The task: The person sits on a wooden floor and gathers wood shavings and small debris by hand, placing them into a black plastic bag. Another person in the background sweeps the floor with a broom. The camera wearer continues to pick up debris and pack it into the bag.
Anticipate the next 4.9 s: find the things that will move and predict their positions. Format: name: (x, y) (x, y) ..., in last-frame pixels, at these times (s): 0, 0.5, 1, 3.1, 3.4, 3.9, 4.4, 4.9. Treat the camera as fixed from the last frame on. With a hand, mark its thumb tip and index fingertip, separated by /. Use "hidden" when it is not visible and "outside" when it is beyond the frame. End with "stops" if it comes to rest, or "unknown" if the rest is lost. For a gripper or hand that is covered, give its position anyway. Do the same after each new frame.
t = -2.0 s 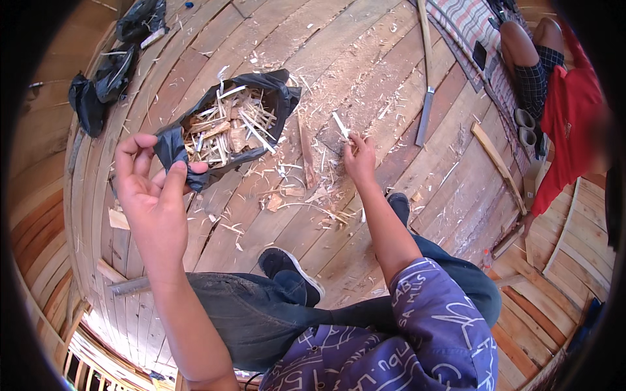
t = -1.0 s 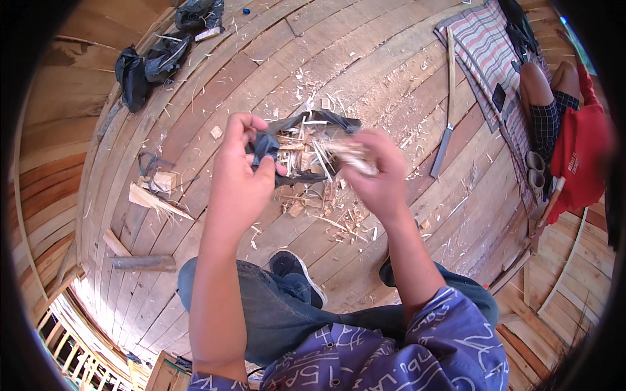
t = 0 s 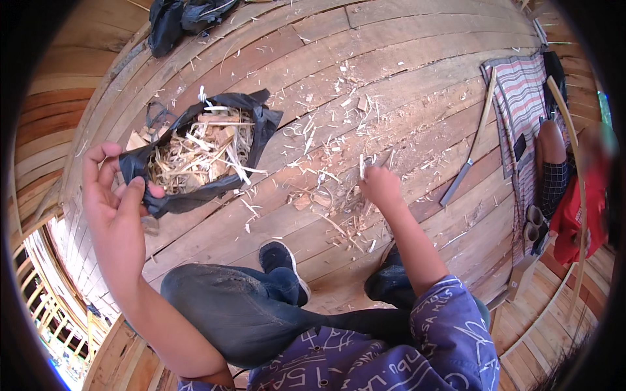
black plastic bag of wood shavings: (201, 152) (189, 166) (199, 166) (198, 191) (194, 256) (225, 304) (227, 311) (231, 326)
left hand: (135, 181)/(120, 147) (127, 204)/(109, 172) (139, 193)/(125, 160) (150, 251)/(136, 220) (159, 313)/(139, 290) (200, 365)/(170, 361) (205, 380)/(184, 369) (206, 382)/(183, 369)
right hand: (366, 180)/(370, 177) (311, 135)/(327, 103) (331, 184)/(324, 176) (351, 76)/(360, 61) (315, 135)/(317, 108) (397, 127)/(416, 108) (322, 203)/(322, 176) (361, 218)/(338, 198)

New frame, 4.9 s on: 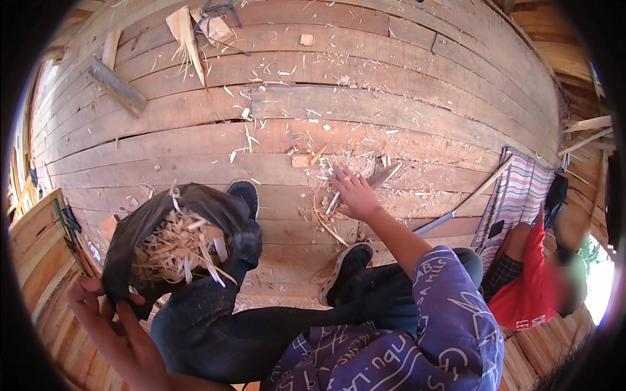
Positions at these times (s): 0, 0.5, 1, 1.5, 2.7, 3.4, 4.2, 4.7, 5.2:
black plastic bag of wood shavings: (181, 244) (196, 233) (180, 238) (202, 245) (175, 219) (199, 203) (136, 238) (111, 218) (132, 262)
long pointed wood offcut: (379, 179) (374, 189) (421, 159) (416, 168) stops
small rectangular wood block: (301, 160) (301, 160) (301, 160) (301, 160) (301, 160) (301, 160) (301, 160) (301, 160) (313, 168)
handful of wood shavings and strips: hidden hidden (324, 212) (324, 212) (365, 151) (298, 176) (158, 238) hidden hidden
left hand: (119, 306)/(97, 277) (120, 308)/(98, 280) (120, 309)/(96, 282) (121, 309)/(98, 281) (134, 266)/(115, 232) (162, 250)/(134, 207) (113, 242)/(81, 197) (89, 281)/(59, 258) (104, 309)/(79, 294)
right hand: (341, 206)/(332, 177) (338, 208)/(334, 199) (390, 171)/(392, 167) (350, 206)/(371, 177) (341, 163)/(343, 146) (231, 213)/(219, 208) (180, 202)/(133, 186) (315, 98)/(312, 71) (319, 180)/(311, 169)

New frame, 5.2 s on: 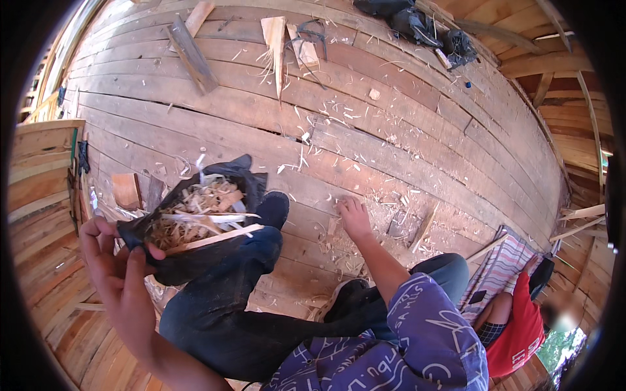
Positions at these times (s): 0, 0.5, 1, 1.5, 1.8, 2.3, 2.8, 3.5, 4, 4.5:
black plastic bag of wood shavings: (198, 217) (250, 188) (249, 209) (292, 177) (272, 167) (249, 157) (221, 171) stops
small rectangular wood block: (342, 202) (365, 181) (291, 190) (303, 183) hidden hidden hidden hidden hidden hidden
left hand: (136, 250)/(113, 223) (178, 240)/(155, 208) (174, 249)/(153, 211) (232, 192)/(237, 160) (224, 163)/(219, 141) (202, 174)/(194, 156) (182, 197)/(171, 184) (182, 200)/(171, 184) (178, 195)/(168, 177) (173, 189)/(164, 171)
right hand: (342, 214)/(339, 203) (353, 186)/(364, 176) (317, 190)/(322, 173) (349, 163)/(352, 167) (398, 138)/(421, 130) (340, 183)/(351, 162) (294, 145)/(301, 122) (293, 172)/(297, 154) (320, 190)/(311, 177) (277, 174)/(270, 164)

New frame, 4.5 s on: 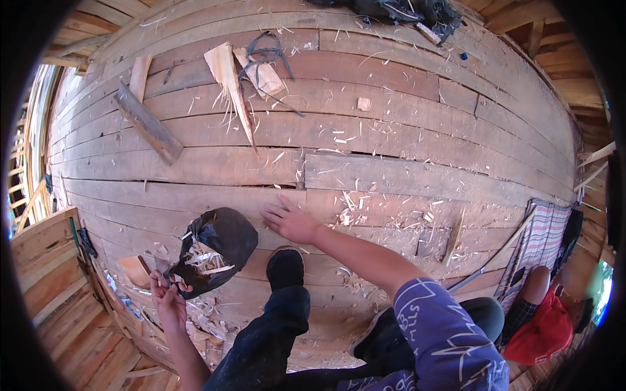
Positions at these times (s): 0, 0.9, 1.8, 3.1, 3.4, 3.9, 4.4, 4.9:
black plastic bag of wood shavings: (215, 250) (215, 244) (291, 208) (307, 161) (351, 163) (413, 142) (407, 162) (408, 163)
left hand: (174, 287)/(158, 270) (172, 273)/(156, 252) (245, 235)/(231, 204) (257, 155)/(252, 121) (317, 139)/(315, 104) (386, 127)/(387, 90) (390, 135)/(390, 100) (398, 134)/(401, 99)
right hand: (278, 228)/(268, 220) (338, 235)/(341, 208) (330, 236)/(325, 227) (352, 261)/(345, 250) (372, 251)/(378, 232) (359, 266)/(375, 244) (351, 272)/(366, 252) (387, 252)/(412, 239)

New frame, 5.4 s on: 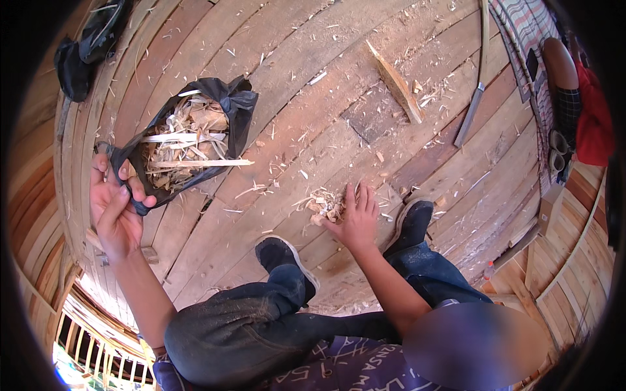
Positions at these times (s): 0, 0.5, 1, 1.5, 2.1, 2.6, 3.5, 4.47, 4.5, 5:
black plastic bag of wood shavings: (190, 137) (186, 140) (197, 155) (186, 174) (190, 171) (193, 166) (196, 157) (196, 156) (195, 156) (188, 159)
handful of wood chips and shavings: (326, 206) (322, 206) (329, 185) (185, 169) hidden hidden hidden hidden hidden hidden
left hand: (126, 187)/(109, 158) (128, 193)/(112, 164) (145, 207)/(124, 175) (142, 216)/(123, 190) (133, 224)/(119, 188) (131, 222)/(123, 181) (128, 216)/(123, 172) (124, 210)/(118, 168) (124, 210)/(118, 169) (122, 216)/(117, 173)
right hand: (328, 220)/(353, 184) (327, 222)/(327, 204) (333, 184)/(336, 172) (231, 192)/(210, 162) (344, 241)/(335, 235) (375, 197)/(369, 191) (378, 186)/(406, 163) (368, 175)/(388, 151) (368, 174)/(391, 151) (336, 209)/(332, 194)

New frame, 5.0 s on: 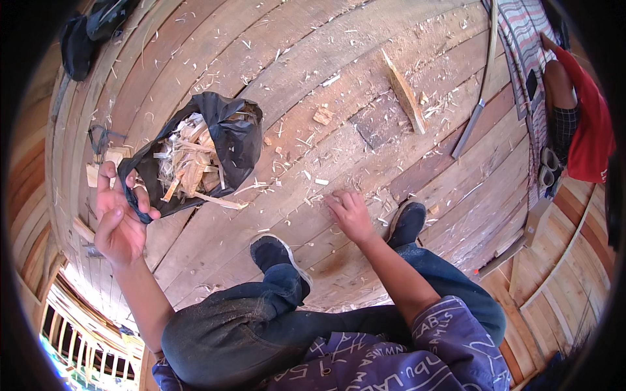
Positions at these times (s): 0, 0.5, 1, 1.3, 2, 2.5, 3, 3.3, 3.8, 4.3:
black plastic bag of wood shavings: (196, 152) (183, 161) (172, 170) (173, 172) (175, 170) (174, 173) (154, 212) (120, 270) (140, 339) (175, 289)
left hand: (121, 208)/(116, 161) (119, 226)/(112, 181) (118, 236)/(109, 196) (119, 239)/(110, 197) (120, 237)/(110, 203) (135, 244)/(121, 209) (129, 283)/(109, 249) (126, 340)/(105, 312) (172, 374)/(161, 363) (201, 362)/(196, 356)
right hand: (333, 212)/(330, 198) (325, 121)/(338, 100) (278, 162)/(271, 147) (280, 164)/(276, 156) (260, 196)/(259, 189) (255, 208)/(253, 196) (254, 100)/(257, 95) (222, 41)/(225, 32) unknown

